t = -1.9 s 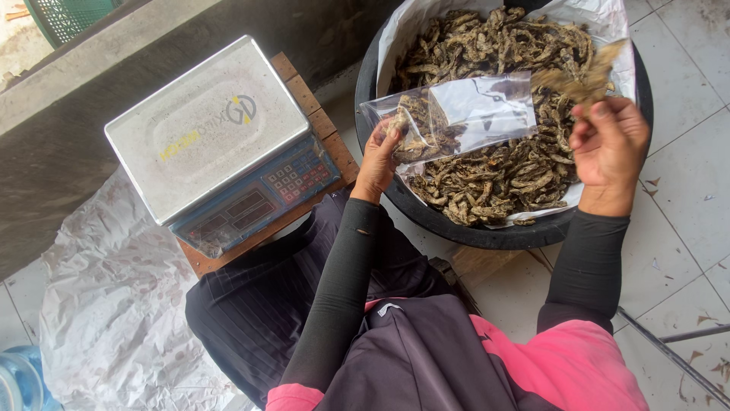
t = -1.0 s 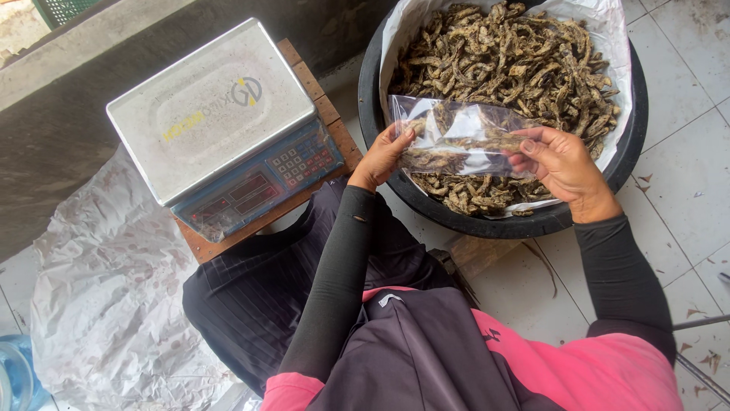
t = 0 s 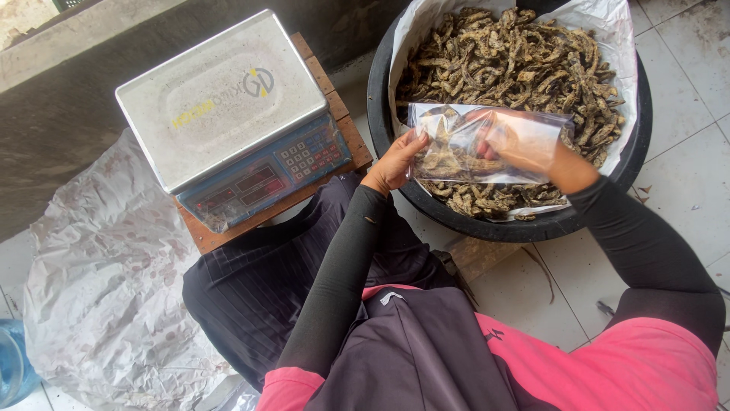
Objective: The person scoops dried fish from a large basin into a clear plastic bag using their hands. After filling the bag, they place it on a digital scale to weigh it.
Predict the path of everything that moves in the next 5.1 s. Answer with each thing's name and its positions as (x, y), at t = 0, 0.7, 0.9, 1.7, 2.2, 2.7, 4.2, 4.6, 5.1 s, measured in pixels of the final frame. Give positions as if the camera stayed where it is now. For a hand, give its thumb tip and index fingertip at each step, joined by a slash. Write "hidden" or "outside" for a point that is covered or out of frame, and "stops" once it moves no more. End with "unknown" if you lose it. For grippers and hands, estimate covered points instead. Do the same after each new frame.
clear plastic bag: (482, 144) (480, 137) (475, 134) (466, 121) (451, 83) (441, 70) (452, 72) stops
dried fish piece: (456, 154) (462, 149) (467, 145) (451, 126) hidden hidden hidden hidden hidden
left hand: (422, 132)/(432, 128) (419, 131)/(426, 124) (420, 130)/(426, 123) (415, 128)/(422, 116) (385, 110)/(399, 101) (380, 103)/(391, 95) (391, 104)/(389, 100) (395, 108)/(398, 102) (394, 103)/(397, 98)
right hand: (481, 142)/(473, 123) (526, 161)/(507, 152) (526, 138)/(513, 124) (487, 121)/(473, 105) (594, 26)/(578, 19) (475, 117)/(484, 99) (554, 110)/(564, 100) (516, 115)/(526, 104) (509, 125)/(523, 114)

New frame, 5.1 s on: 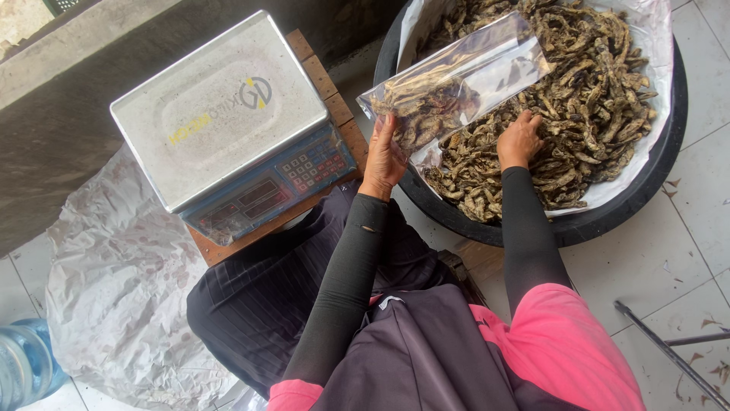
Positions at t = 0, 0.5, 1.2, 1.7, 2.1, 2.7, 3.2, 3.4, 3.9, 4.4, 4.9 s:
clear plastic bag: (452, 83) (452, 87) (464, 105) (486, 144) (476, 152) (471, 144) (473, 147) (481, 158) (488, 161) (485, 164) (475, 169)
dried fish piece: hidden hidden (563, 95) (542, 145) (497, 162) (518, 144) (510, 150) (480, 164) (467, 172) (462, 170) (454, 171)
left hand: (389, 114)/(394, 105) (391, 118)/(394, 108) (398, 123)/(395, 110) (424, 140)/(428, 124) (419, 142)/(424, 134) (425, 157)/(419, 122) (426, 158)/(415, 119) (430, 161)/(423, 126) (414, 143)/(429, 130) (410, 145)/(426, 130) (412, 138)/(430, 131)
right hand: (515, 125)/(531, 113) (514, 125)/(533, 105) (562, 112)/(576, 104) (574, 164)/(572, 144) (531, 174)/(519, 155) (535, 150)/(517, 126) (544, 156)/(533, 130) (514, 166)/(510, 138) (513, 171)/(500, 141) (506, 177)/(500, 147) (491, 189)/(482, 162)

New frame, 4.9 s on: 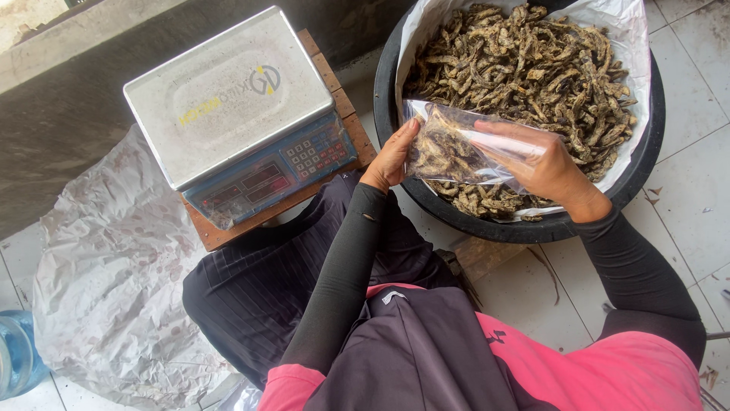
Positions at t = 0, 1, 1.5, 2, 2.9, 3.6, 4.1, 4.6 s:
clear plastic bag: (473, 146) (477, 127) (425, 72) (443, 75) (457, 123) (462, 134) (452, 102) (443, 82)
dried fish piece: hidden hidden hidden hidden (476, 127) (452, 134) hidden hidden
left hand: (413, 121)/(431, 117) (407, 118)/(420, 106) (365, 106)/(397, 95) (379, 106)/(397, 95) (412, 120)/(408, 103) (410, 126)/(411, 108) (394, 117)/(396, 101) (385, 111)/(388, 101)
right hand: (489, 157)/(480, 131) (542, 140)/(523, 127) (473, 136)/(471, 121) (482, 140)/(478, 139) (501, 132)/(496, 119) (476, 154)/(470, 144) (558, 84)/(553, 82) (495, 173)/(498, 170)

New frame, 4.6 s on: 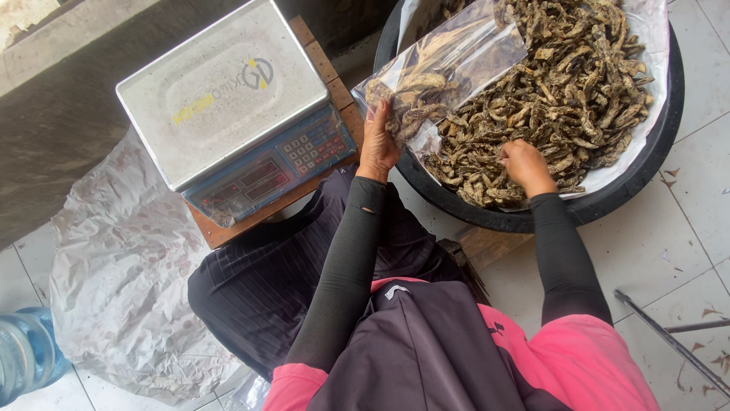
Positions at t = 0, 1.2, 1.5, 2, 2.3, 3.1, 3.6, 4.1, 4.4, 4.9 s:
clear plastic bag: (443, 69) (462, 110) (457, 111) (420, 61) (419, 60) (461, 93) (474, 110) (470, 116) (468, 113) (466, 122)
dried fish piece: hidden hidden hidden hidden hidden (598, 57) (524, 113) (489, 119) (483, 123) hidden
left hand: (382, 102)/(385, 90) (406, 113)/(409, 97) (408, 112)/(419, 106) (364, 103)/(395, 90) (362, 102)/(391, 88) (400, 108)/(402, 94) (402, 107)/(414, 100) (407, 111)/(419, 104) (410, 113)/(409, 103) (424, 123)/(424, 111)
right hand: (499, 161)/(502, 158) (497, 112)/(493, 87) (489, 109)/(490, 91) (597, 10)/(586, 17) (484, 125)/(493, 110) (647, 60)/(639, 50) (566, 98)/(565, 95) (517, 133)/(513, 113) (513, 110)/(511, 92) (466, 116)/(464, 90)

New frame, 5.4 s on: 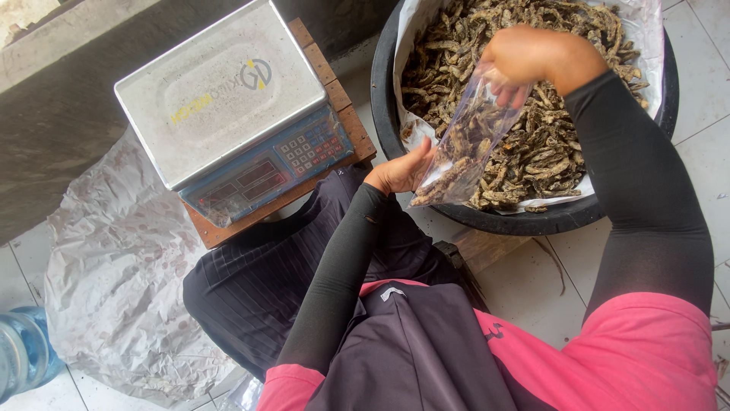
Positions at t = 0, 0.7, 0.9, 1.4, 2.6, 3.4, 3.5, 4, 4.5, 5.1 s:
clear plastic bag: (471, 137) (454, 129) (448, 126) (415, 88) (465, 125) (466, 165) (461, 158) (459, 163) (458, 155) (462, 145)
dried fish piece: hidden hidden hidden hidden (568, 50) (510, 124) (504, 129) (479, 147) (476, 149) (475, 131)
left hand: (425, 139)/(453, 153) (438, 166)/(439, 126) (439, 154)/(434, 113) (422, 125)/(409, 92) (443, 164)/(445, 130) (436, 194)/(447, 160) (437, 190)/(450, 157) (437, 193)/(450, 159) (436, 184)/(448, 150) (439, 177)/(446, 141)
right hand: (494, 71)/(481, 71) (449, 43)/(437, 14) (410, 67)/(386, 25) outside (599, 68)/(612, 62) (533, 113)/(522, 104) (530, 118)/(520, 107) (505, 141)/(488, 129) (502, 139)/(485, 131) (500, 118)/(490, 109)

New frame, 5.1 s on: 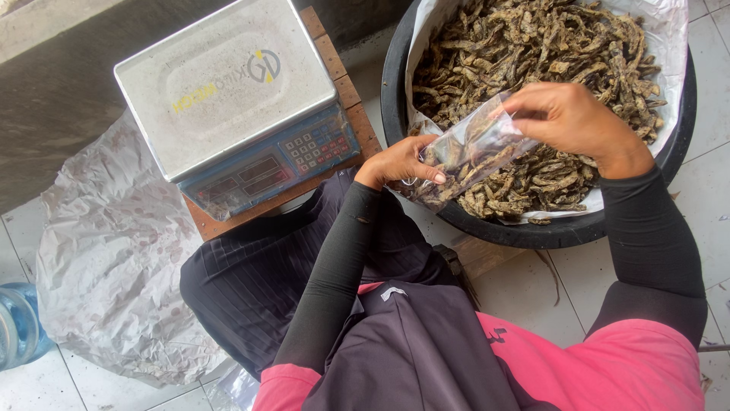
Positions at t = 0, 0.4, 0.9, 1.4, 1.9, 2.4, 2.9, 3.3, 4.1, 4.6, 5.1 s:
clear plastic bag: (468, 152) (466, 158) (468, 157) (460, 172) (458, 176) (430, 104) (424, 97) (431, 101) (471, 161) (465, 170) (458, 157)
dried fish piece: hidden hidden hidden hidden hidden hidden hidden hidden (531, 119) (481, 145) (463, 146)
left hand: (442, 183)/(451, 145) (442, 187)/(451, 148) (444, 185)/(446, 140) (439, 191)/(451, 157) (438, 193)/(455, 162) (424, 133)/(419, 103) (419, 123)/(410, 97) (425, 130)/(415, 101) (438, 189)/(451, 152) (437, 192)/(450, 162) (439, 176)/(452, 145)
right hand: (510, 129)/(500, 118) (493, 146)/(481, 124) (508, 144)/(502, 132) (490, 166)/(473, 153) (466, 150)/(471, 145) (569, 30)/(563, 32) (501, 126)/(508, 101) (516, 125)/(529, 96) (566, 121)/(560, 109) (494, 156)/(469, 148) (482, 136)/(490, 128)

